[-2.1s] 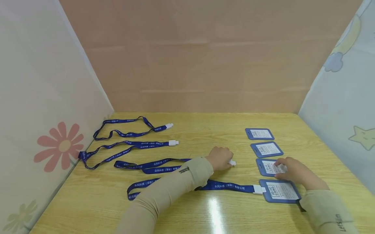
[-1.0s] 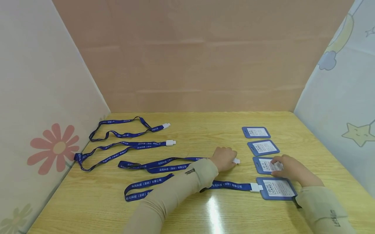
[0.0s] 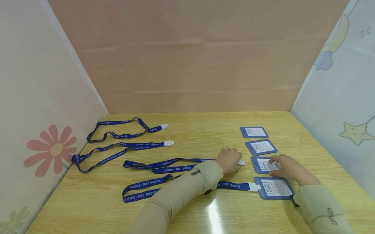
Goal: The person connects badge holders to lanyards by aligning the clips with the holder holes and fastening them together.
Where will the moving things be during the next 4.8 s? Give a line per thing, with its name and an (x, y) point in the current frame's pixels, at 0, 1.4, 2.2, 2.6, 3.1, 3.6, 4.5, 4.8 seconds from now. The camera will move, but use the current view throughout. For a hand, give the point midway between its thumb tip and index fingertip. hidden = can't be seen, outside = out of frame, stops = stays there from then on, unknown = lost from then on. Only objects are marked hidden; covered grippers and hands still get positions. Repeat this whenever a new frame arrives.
blue lanyard with white clip: (173, 168) (184, 169) stops
left hand: (244, 165) (254, 168) stops

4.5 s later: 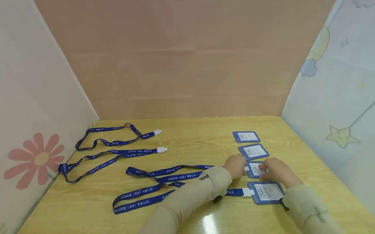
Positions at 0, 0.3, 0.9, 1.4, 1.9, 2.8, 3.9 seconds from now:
blue lanyard with white clip: (180, 175) (180, 175) (181, 176) (172, 171) (188, 176) stops
left hand: (250, 173) (249, 174) (248, 174) (238, 168) (169, 151) (166, 148) (158, 146)
right hand: (265, 176) (266, 177) (266, 176) (266, 177) (266, 177) (263, 162) (258, 153)

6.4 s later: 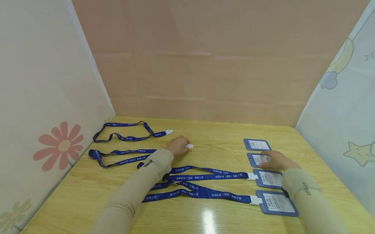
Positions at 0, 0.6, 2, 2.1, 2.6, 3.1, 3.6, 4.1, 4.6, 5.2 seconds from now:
blue lanyard with white clip: (136, 156) (141, 155) (151, 154) (151, 154) (154, 154) (155, 154) (158, 154) (159, 154) (161, 154) (164, 154)
left hand: (192, 148) (197, 149) (206, 151) (207, 151) (210, 151) (211, 151) (213, 152) (214, 153) (216, 153) (219, 155)

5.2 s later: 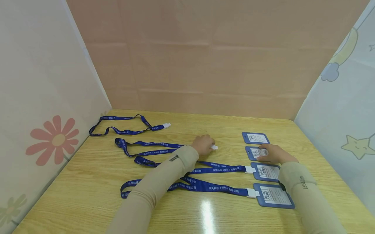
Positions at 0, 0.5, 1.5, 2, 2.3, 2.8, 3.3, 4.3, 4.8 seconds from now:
blue lanyard with white clip: (162, 149) (166, 149) (171, 149) (174, 150) (175, 150) (177, 150) (179, 150) (184, 150) (187, 150)
left hand: (218, 149) (221, 151) (228, 152) (231, 152) (232, 153) (234, 154) (236, 154) (241, 156) (244, 155)

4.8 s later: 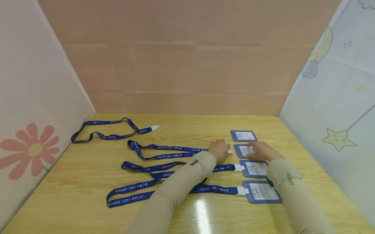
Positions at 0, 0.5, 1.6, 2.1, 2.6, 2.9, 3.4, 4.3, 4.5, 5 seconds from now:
blue lanyard with white clip: (176, 152) (177, 152) (180, 152) (180, 153) (180, 153) (181, 153) (186, 155) stops
left hand: (233, 154) (234, 153) (238, 154) (237, 154) (237, 155) (237, 155) (203, 142) (153, 130) (154, 132) (155, 133)

